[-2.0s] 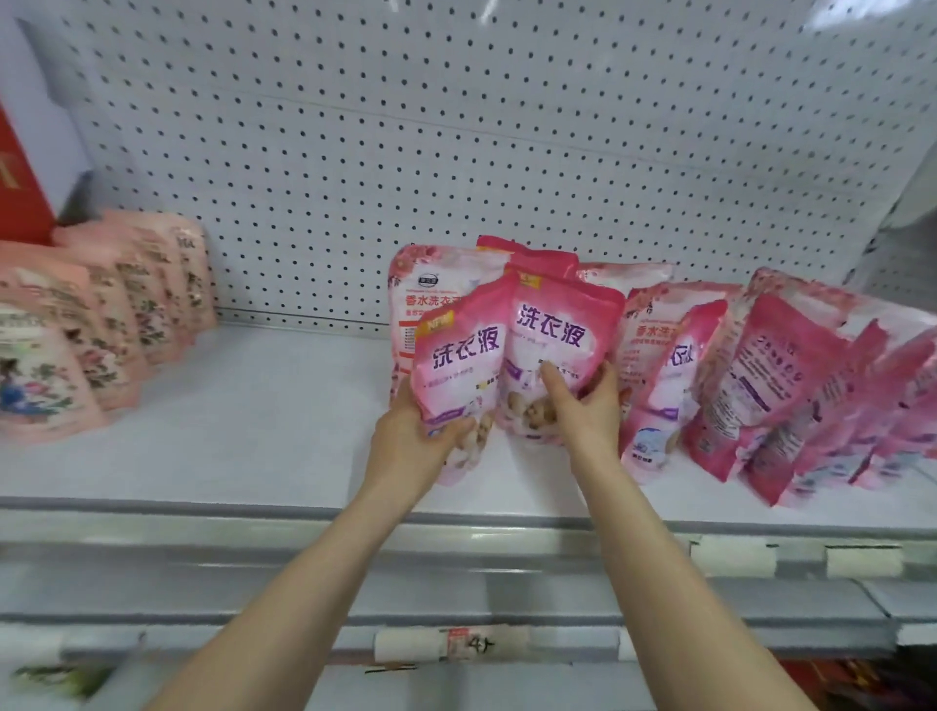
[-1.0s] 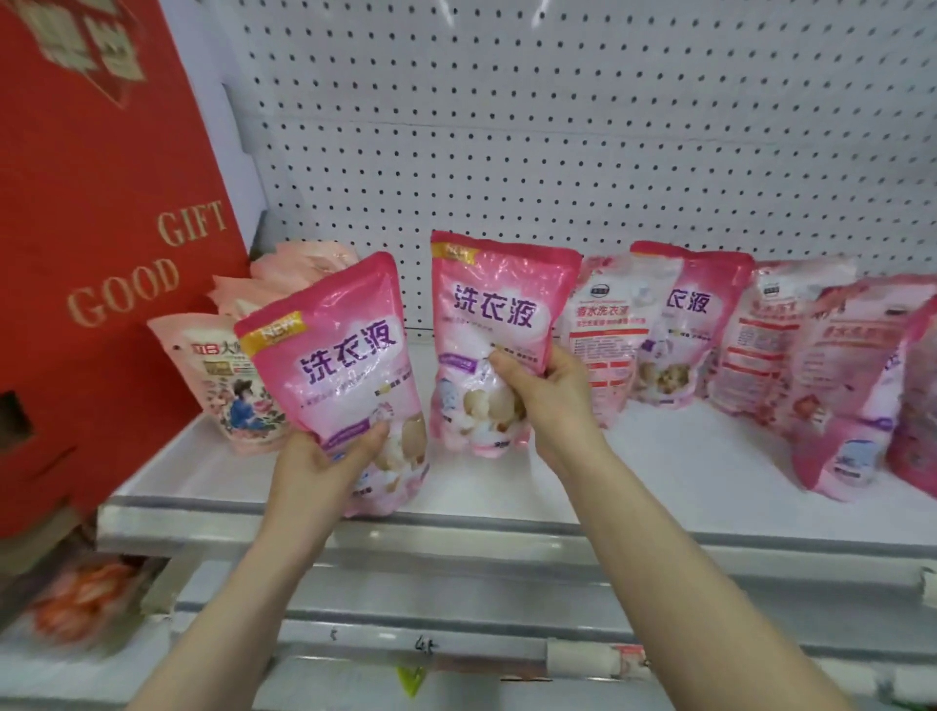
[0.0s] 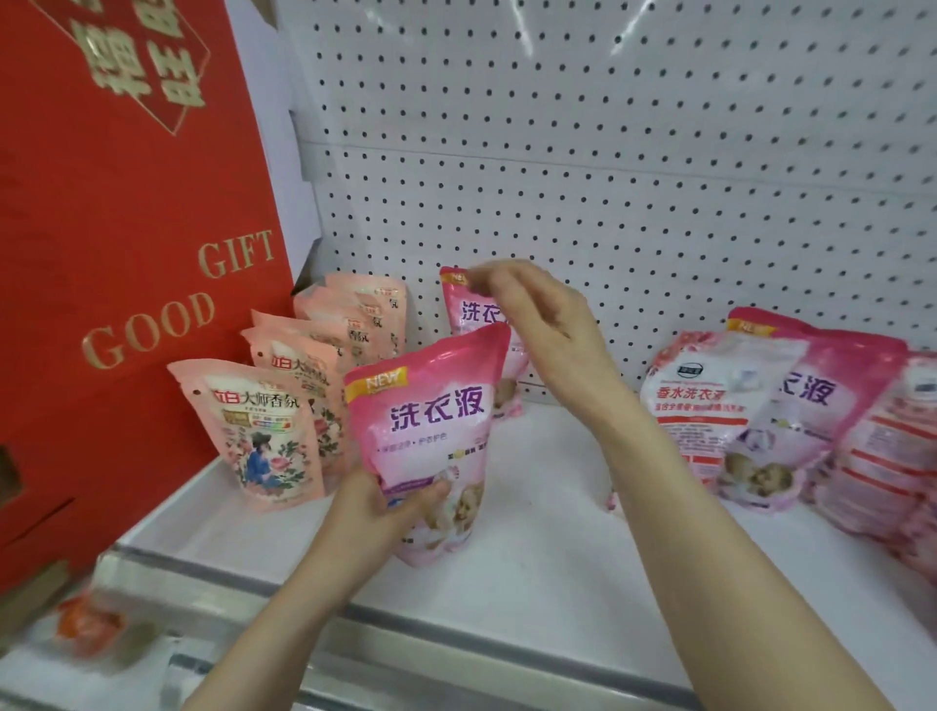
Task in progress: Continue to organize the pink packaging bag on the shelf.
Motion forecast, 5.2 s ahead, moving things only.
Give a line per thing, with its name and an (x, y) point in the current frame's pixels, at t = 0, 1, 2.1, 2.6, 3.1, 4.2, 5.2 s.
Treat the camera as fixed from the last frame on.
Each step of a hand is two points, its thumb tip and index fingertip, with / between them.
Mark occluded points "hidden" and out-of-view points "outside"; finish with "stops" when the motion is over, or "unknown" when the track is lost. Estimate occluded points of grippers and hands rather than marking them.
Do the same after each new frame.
bright pink detergent pouch: (429, 444) (487, 356) (494, 290) stops
bright pink detergent pouch: (480, 325) (499, 271) stops
bright pink detergent pouch: (802, 418) (802, 418) (804, 422) (857, 494) (915, 549) (690, 503) (317, 450)
bright pink detergent pouch: outside outside outside outside outside outside (495, 391)
left hand: (447, 488)/(441, 452) (501, 411)/(460, 364) (648, 544)/(642, 471) (761, 570)/(727, 496) outside/(900, 527) (704, 537)/(672, 486) (318, 465)/(299, 422)
right hand: (487, 285)/(470, 276) (503, 275)/(507, 291) (860, 443)/(914, 398) (900, 477)/(931, 523) outside outside (483, 371)/(502, 363)

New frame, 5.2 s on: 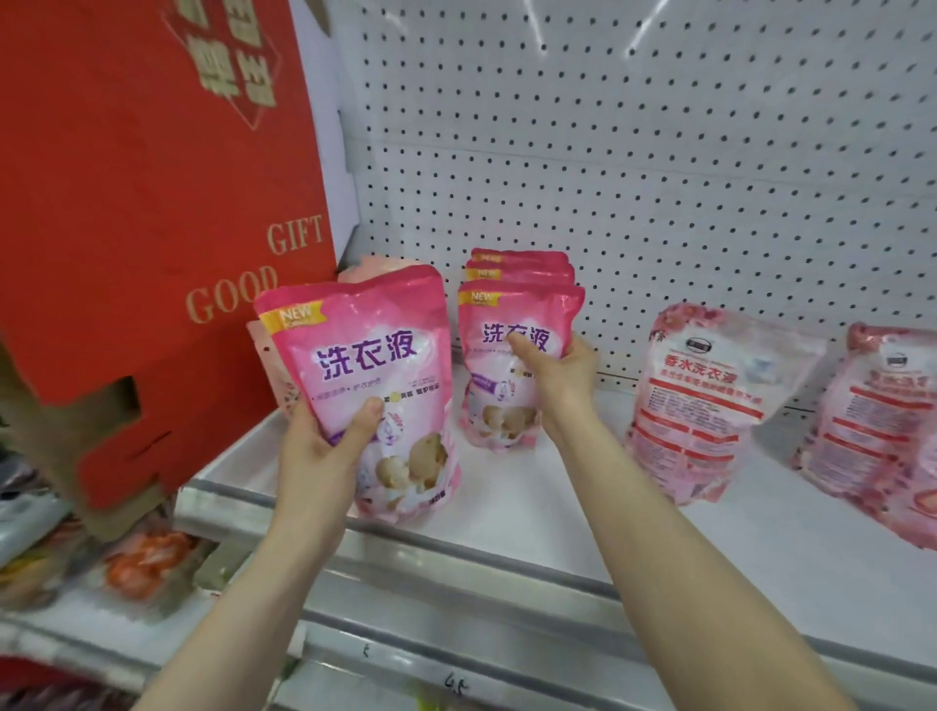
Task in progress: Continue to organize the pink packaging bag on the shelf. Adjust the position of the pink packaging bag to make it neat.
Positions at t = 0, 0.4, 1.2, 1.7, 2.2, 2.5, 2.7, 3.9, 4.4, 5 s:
bright pink detergent pouch: (373, 393) (417, 396) (503, 380) stops
bright pink detergent pouch: (512, 364) (558, 333) stops
pale pink floral detergent pouch: (710, 403) (710, 403) (710, 403) (710, 403) (710, 403) (695, 404) (762, 431) (704, 346) (729, 331) (771, 288)
pale pink floral detergent pouch: (871, 410) (871, 410) (871, 410) (871, 410) (871, 410) (871, 410) (871, 410) (871, 410) (871, 410) (847, 416)
pale pink floral detergent pouch: (919, 484) (919, 484) (919, 484) (919, 484) (919, 484) (919, 484) (919, 484) (919, 484) (919, 484) outside
left hand: (378, 402)/(360, 368) (420, 402)/(401, 366) (505, 468)/(480, 394) (509, 464)/(486, 394) (560, 504)/(544, 449) (711, 515)/(668, 426) (823, 518)/(756, 440) (686, 401)/(656, 366) (748, 397)/(716, 355) (805, 404)/(801, 386)
right hand: (507, 339)/(523, 333) (565, 275)/(588, 260) (526, 272)/(531, 294) (537, 284)/(539, 301) (766, 346)/(804, 308) (797, 346)/(812, 357) (839, 351)/(860, 371) (749, 281)/(723, 283) outside outside

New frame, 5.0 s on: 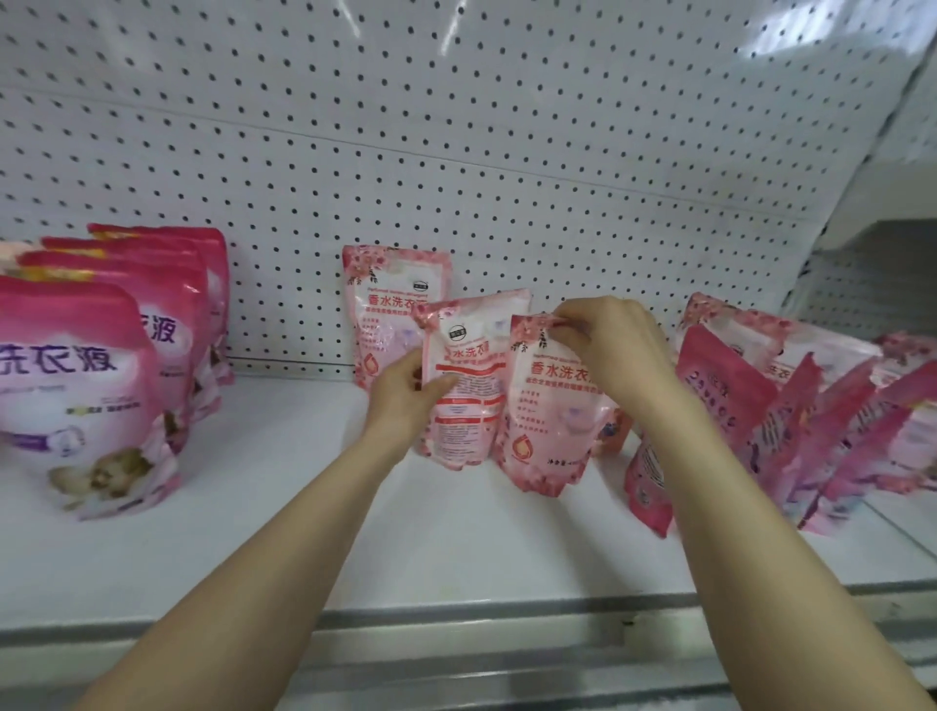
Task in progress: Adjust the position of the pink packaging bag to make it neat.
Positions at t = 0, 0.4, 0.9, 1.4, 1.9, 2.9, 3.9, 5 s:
pale pink floral detergent pouch: (471, 381) (316, 398) (324, 400) (372, 393) (401, 397) (409, 367) stops
pale pink floral detergent pouch: (553, 403) (434, 357) (414, 344) (394, 278) stops
peach illustrated detergent pouch: (615, 428) (615, 428) (615, 428) (615, 428) (615, 428) (615, 428) (562, 464) (578, 467)
bright pink detergent pouch: (783, 432) (783, 432) (783, 432) (783, 432) (783, 432) (783, 432) (783, 432) (662, 456)
left hand: (452, 374)/(452, 356) (294, 400)/(296, 375) (297, 399)/(303, 376) (422, 445)/(380, 375) (394, 480)/(376, 417) (389, 442)/(380, 399) (577, 469)/(561, 450) (561, 474)/(575, 467)
right hand: (554, 323)/(549, 331) (433, 282)/(440, 301) (377, 234)/(373, 249) (373, 268)/(356, 289) (396, 315)/(410, 317) (441, 290)/(442, 294) (581, 412)/(565, 405) (704, 474)/(708, 433)

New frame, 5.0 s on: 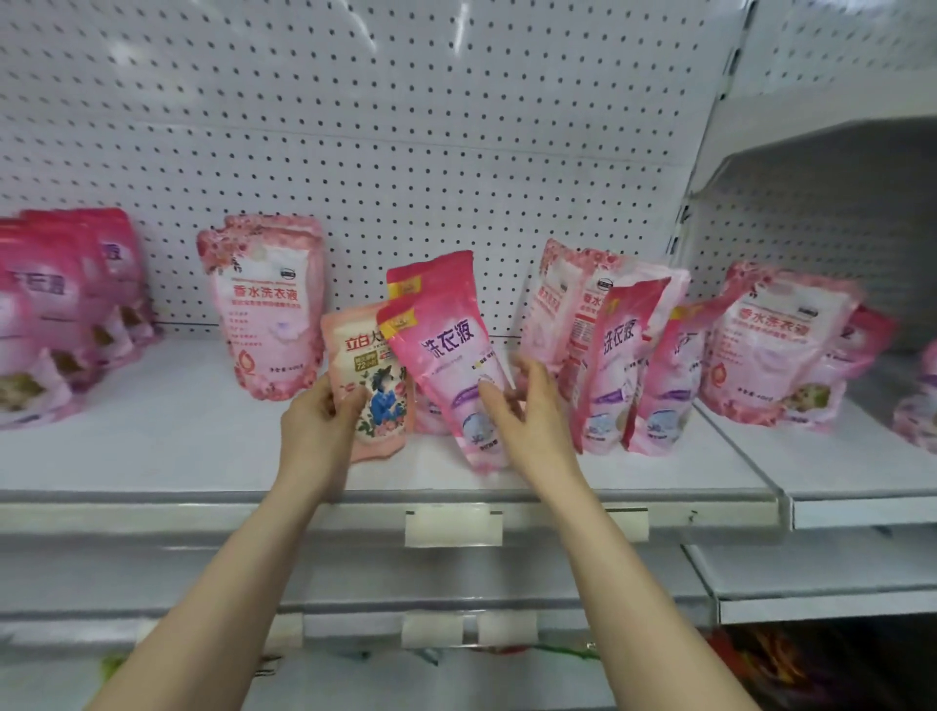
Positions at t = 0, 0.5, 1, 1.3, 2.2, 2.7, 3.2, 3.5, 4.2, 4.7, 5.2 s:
bright pink detergent pouch: (85, 279) (85, 279) (85, 279) (85, 279) (85, 279) (85, 279) (85, 279) (85, 279) (85, 279) (87, 230) (83, 222)
peach illustrated detergent pouch: (369, 381) (351, 387) (162, 396) outside outside outside outside outside outside stops
bright pink detergent pouch: (454, 374) (450, 398) (372, 379) (223, 360) (171, 305) (143, 293) (143, 293) (143, 293) (143, 293) (145, 306) (180, 281)
left hand: (360, 389)/(369, 382) (341, 399)/(346, 390) (144, 415)/(149, 392) outside outside outside outside outside outside (5, 213)/(28, 205) (28, 218)/(48, 215)
right hand: (478, 384)/(505, 354) (451, 414)/(464, 380) (358, 393)/(384, 352) (199, 380)/(237, 348) (154, 317)/(195, 295) outside outside outside outside (128, 240)/(137, 245) (174, 219)/(167, 232)

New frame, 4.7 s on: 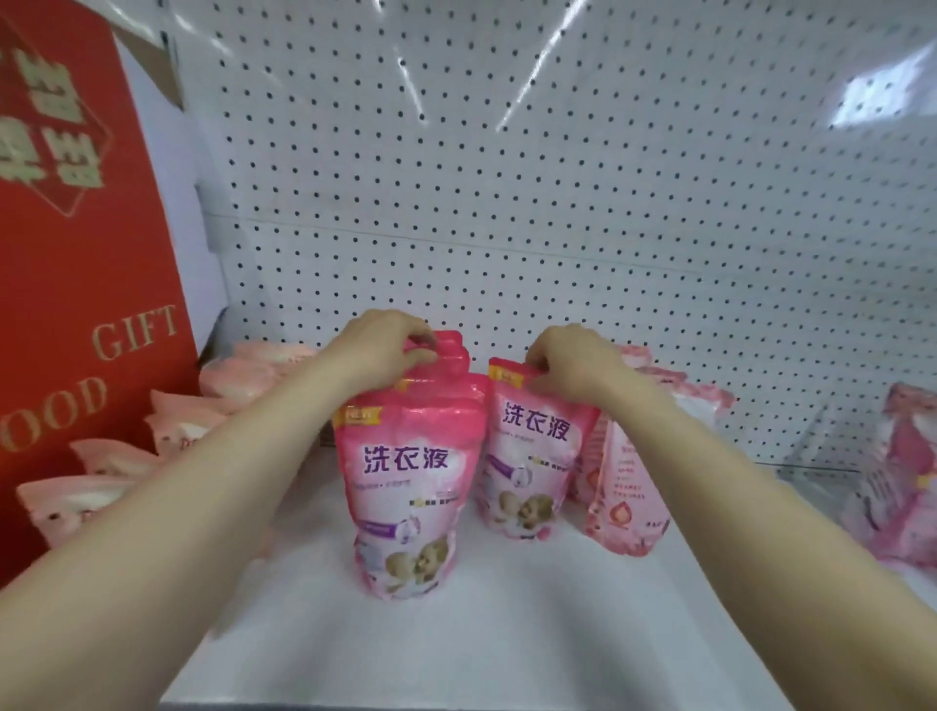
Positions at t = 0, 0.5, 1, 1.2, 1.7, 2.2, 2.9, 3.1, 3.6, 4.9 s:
bright pink detergent pouch: (449, 356) (440, 346) (425, 353) stops
bright pink detergent pouch: (533, 447) (508, 405) (510, 394) stops
bright pink detergent pouch: (893, 491) (893, 491) (893, 491) (893, 491) (893, 491) (893, 491) (855, 527) (846, 529) (868, 535) (698, 572)
bright pink detergent pouch: outside outside outside outside outside outside outside outside outside (877, 536)
left hand: (435, 353)/(436, 340) (414, 348)/(431, 345) (441, 329)/(456, 323) (483, 382)/(503, 362) (691, 686)/(706, 643) (936, 622)/(840, 515) (862, 574)/(828, 527) (856, 581)/(818, 524) (880, 582)/(844, 543) (692, 578)/(690, 558)
right hand: (529, 379)/(553, 388) (526, 346)/(510, 357) (528, 321)/(513, 304) (574, 388)/(562, 359) outside/(805, 666) outside outside outside outside (931, 557)/(898, 512)

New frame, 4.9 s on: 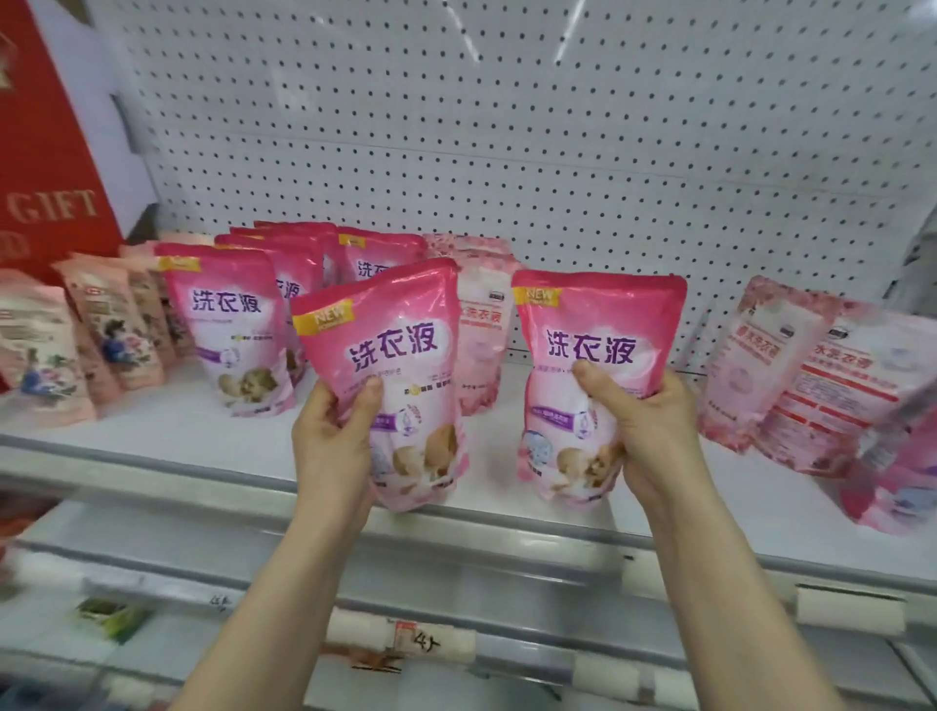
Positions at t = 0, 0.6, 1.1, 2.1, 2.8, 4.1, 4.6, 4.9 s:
bright pink detergent pouch: (288, 286) (288, 286) (288, 286) (288, 286) (283, 248) (276, 251) (266, 266) (266, 266)
bright pink detergent pouch: (395, 384) (188, 351) (212, 354) (341, 353) (354, 337) (342, 322) (331, 315) (331, 315)
bright pink detergent pouch: (590, 381) (369, 341) (366, 310) (293, 239) (346, 251) (364, 250) stops
left hand: (374, 381)/(369, 364) (146, 341)/(151, 326) (165, 339)/(166, 326) (220, 270)/(216, 230) (257, 253)/(269, 241) (253, 243)/(261, 242) (312, 298)/(326, 284) (423, 378)/(440, 361)
right hand: (576, 378)/(590, 353) (352, 322)/(372, 312) (360, 275)/(381, 285) (339, 261)/(330, 264) (361, 253)/(364, 240) (352, 256)/(351, 257) (426, 352)/(430, 323) (530, 436)/(541, 403)

